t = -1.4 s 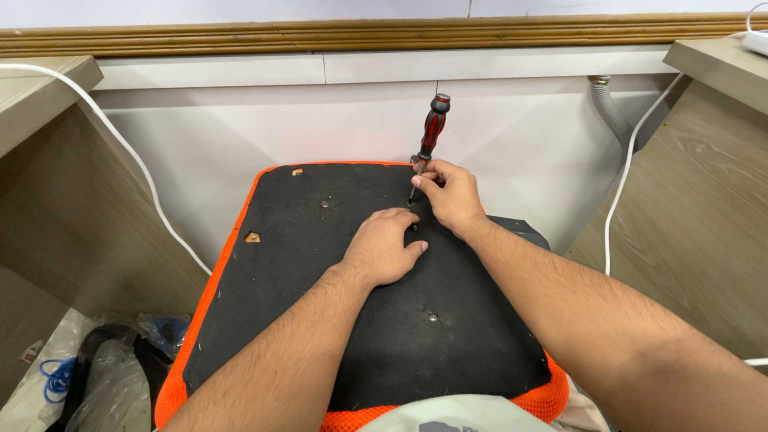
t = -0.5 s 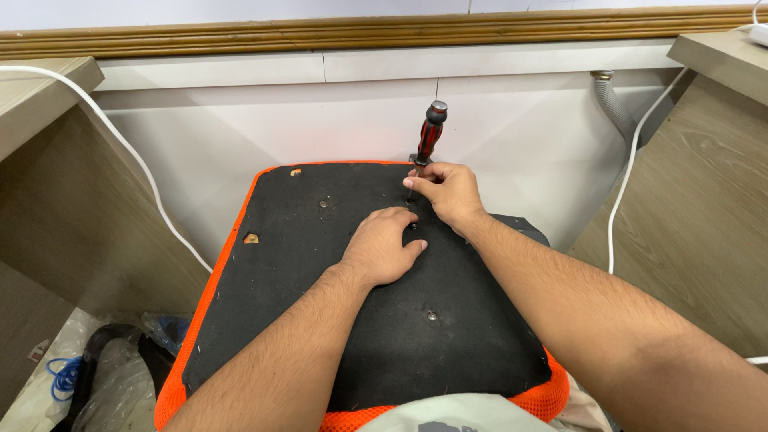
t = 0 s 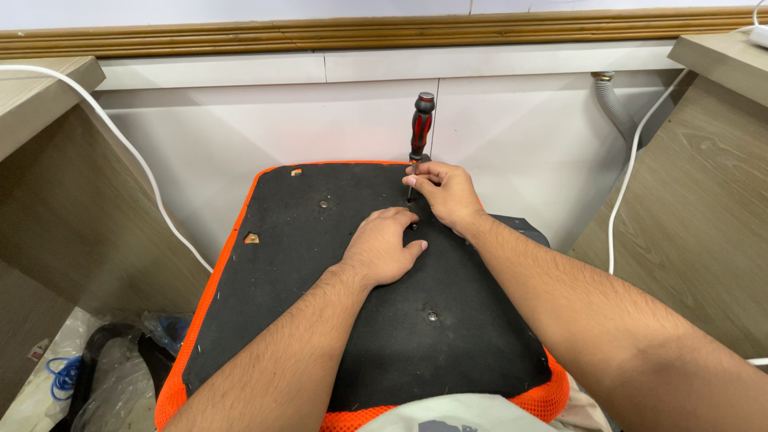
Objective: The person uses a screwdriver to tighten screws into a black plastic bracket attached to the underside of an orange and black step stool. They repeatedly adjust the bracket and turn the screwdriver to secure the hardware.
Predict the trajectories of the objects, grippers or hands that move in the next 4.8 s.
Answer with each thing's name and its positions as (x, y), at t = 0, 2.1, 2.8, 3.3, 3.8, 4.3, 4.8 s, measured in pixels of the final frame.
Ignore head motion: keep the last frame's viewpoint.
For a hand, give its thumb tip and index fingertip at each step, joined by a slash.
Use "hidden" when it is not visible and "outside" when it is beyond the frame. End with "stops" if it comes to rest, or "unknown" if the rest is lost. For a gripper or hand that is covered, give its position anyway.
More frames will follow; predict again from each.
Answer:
red and black screwdriver: (419, 142) (423, 146) (415, 149) (424, 144) (425, 143) (419, 144) (438, 145)

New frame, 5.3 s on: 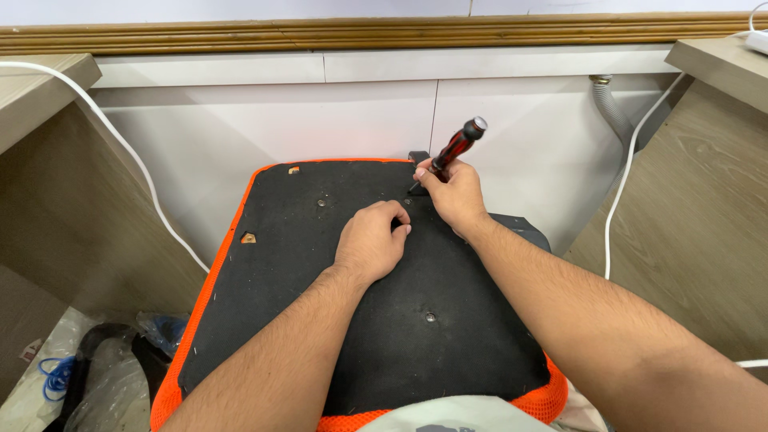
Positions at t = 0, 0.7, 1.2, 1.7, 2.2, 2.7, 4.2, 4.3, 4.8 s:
red and black screwdriver: (449, 152) (390, 211) stops
left hand: (406, 228)/(404, 226) (400, 219)/(377, 194) (413, 240)/(401, 202) (405, 240)/(394, 200) (405, 239)/(392, 199) unknown
right hand: (419, 172)/(419, 171) (398, 184)/(399, 200) (415, 195)/(413, 190) (406, 203)/(408, 201) (405, 203)/(408, 202) (403, 201)/(409, 202) (399, 204)/(415, 202) (396, 205)/(415, 204) (400, 205)/(408, 188)

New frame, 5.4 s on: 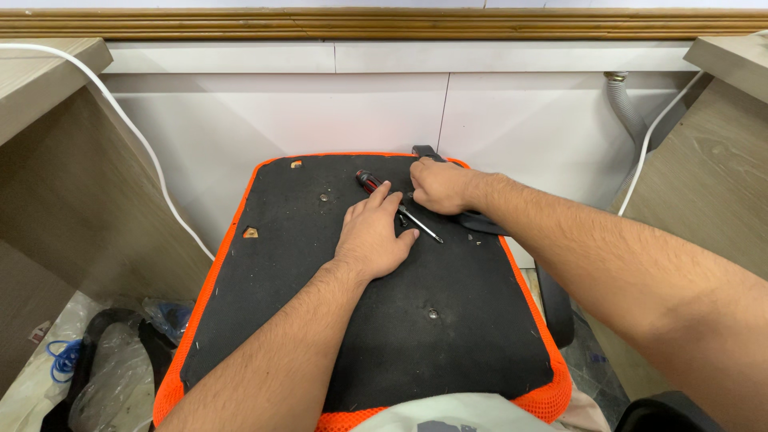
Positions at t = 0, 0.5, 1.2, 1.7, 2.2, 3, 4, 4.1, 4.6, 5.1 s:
right hand: (421, 193)/(422, 187) (417, 197)/(416, 192) (415, 194)/(416, 194) (410, 201)/(419, 192) (412, 194)/(409, 186) (421, 195)/(417, 190) (412, 198)/(421, 192) (413, 197)/(423, 191) (416, 189)/(417, 189) (410, 200)/(405, 196)

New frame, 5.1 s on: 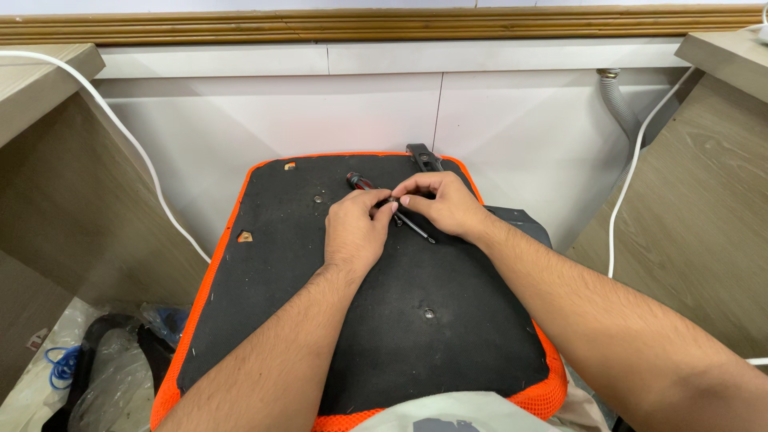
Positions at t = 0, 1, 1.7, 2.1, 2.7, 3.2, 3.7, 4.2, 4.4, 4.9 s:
red and black screwdriver: (386, 204) (459, 137) (473, 173) (467, 165) (530, 132) (520, 142) (503, 152) (512, 156) (492, 159) (501, 159)
black plastic armrest bracket: (504, 217) (504, 217) (475, 216) (472, 216) (476, 216) stops
small dark screw: (394, 200) (381, 197) (390, 199) (395, 195) (439, 207) hidden hidden hidden hidden hidden
left hand: (392, 204)/(389, 194) (378, 200)/(379, 196) (389, 201)/(389, 195) (394, 199)/(395, 195) (441, 212)/(437, 209) (467, 242)/(458, 239) (464, 236)/(454, 229) (454, 234)/(446, 229) (455, 236)/(447, 231) (458, 239)/(448, 234)
right hand: (400, 198)/(395, 194) (470, 137)/(454, 150) (480, 162)/(469, 177) (475, 162)/(460, 172) (532, 116)/(513, 143) (510, 138)/(500, 155) (488, 157)/(484, 171) (492, 165)/(490, 174) (475, 178)/(477, 182) (481, 171)/(484, 173)

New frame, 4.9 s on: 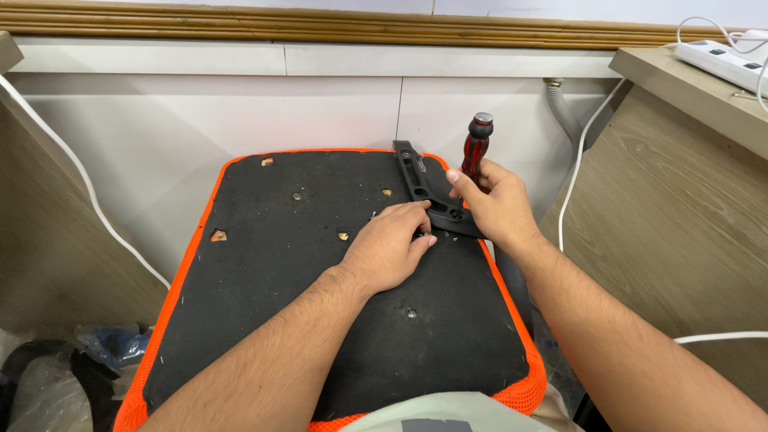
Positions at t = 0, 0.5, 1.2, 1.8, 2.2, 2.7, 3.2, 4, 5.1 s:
red and black screwdriver: (472, 162) (481, 163) (483, 163) (517, 153) (509, 177) (520, 183) (552, 162) (533, 189) (499, 152)
black plastic armrest bracket: (451, 220) (455, 221) (462, 224) (471, 225) (468, 225) stops
small dark screw: hidden (430, 225) (458, 201) (464, 211) (465, 209) (462, 212) stops
left hand: (432, 241)/(422, 236) (438, 230)/(427, 230) (453, 202)/(452, 200) (462, 208)/(460, 206) (460, 207)/(461, 206) (460, 210)/(462, 206) (456, 210)/(460, 209) (451, 209)/(458, 208) (457, 236)/(456, 210)
right hand: (452, 173)/(455, 175) (457, 173)/(467, 160) (462, 175)/(464, 176) (496, 154)/(496, 159) (482, 180)/(481, 182) (496, 180)/(494, 183) (534, 158)/(524, 161) (518, 180)/(508, 186) (480, 153)/(478, 159)

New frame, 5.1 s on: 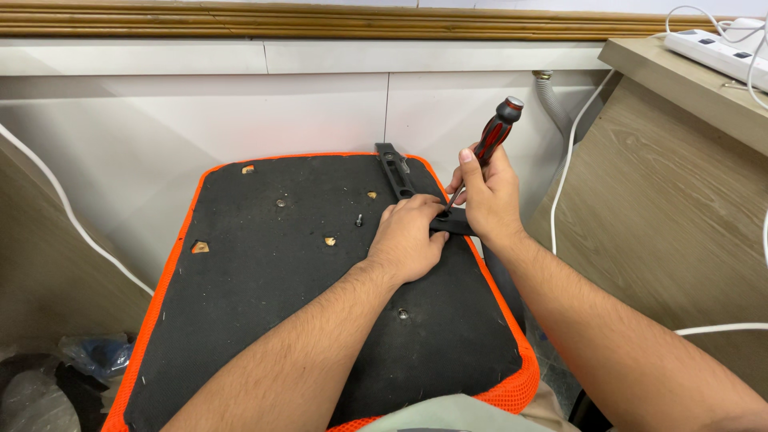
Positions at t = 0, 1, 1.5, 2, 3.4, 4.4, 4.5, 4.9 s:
red and black screwdriver: (485, 150) (480, 148) (480, 151) (471, 150) (475, 155) (483, 156) (489, 162) (501, 167)
left hand: (445, 236)/(443, 209) (443, 236)/(438, 206) (442, 234)/(436, 203) (444, 236)/(437, 201) (444, 251)/(444, 218) stops
right hand: (466, 151)/(464, 157) (462, 150)/(460, 153) (457, 157)/(458, 159) (444, 166)/(447, 155) (449, 175)/(435, 179) (459, 178)/(453, 199) (461, 181)/(454, 201) (466, 180)/(455, 194)

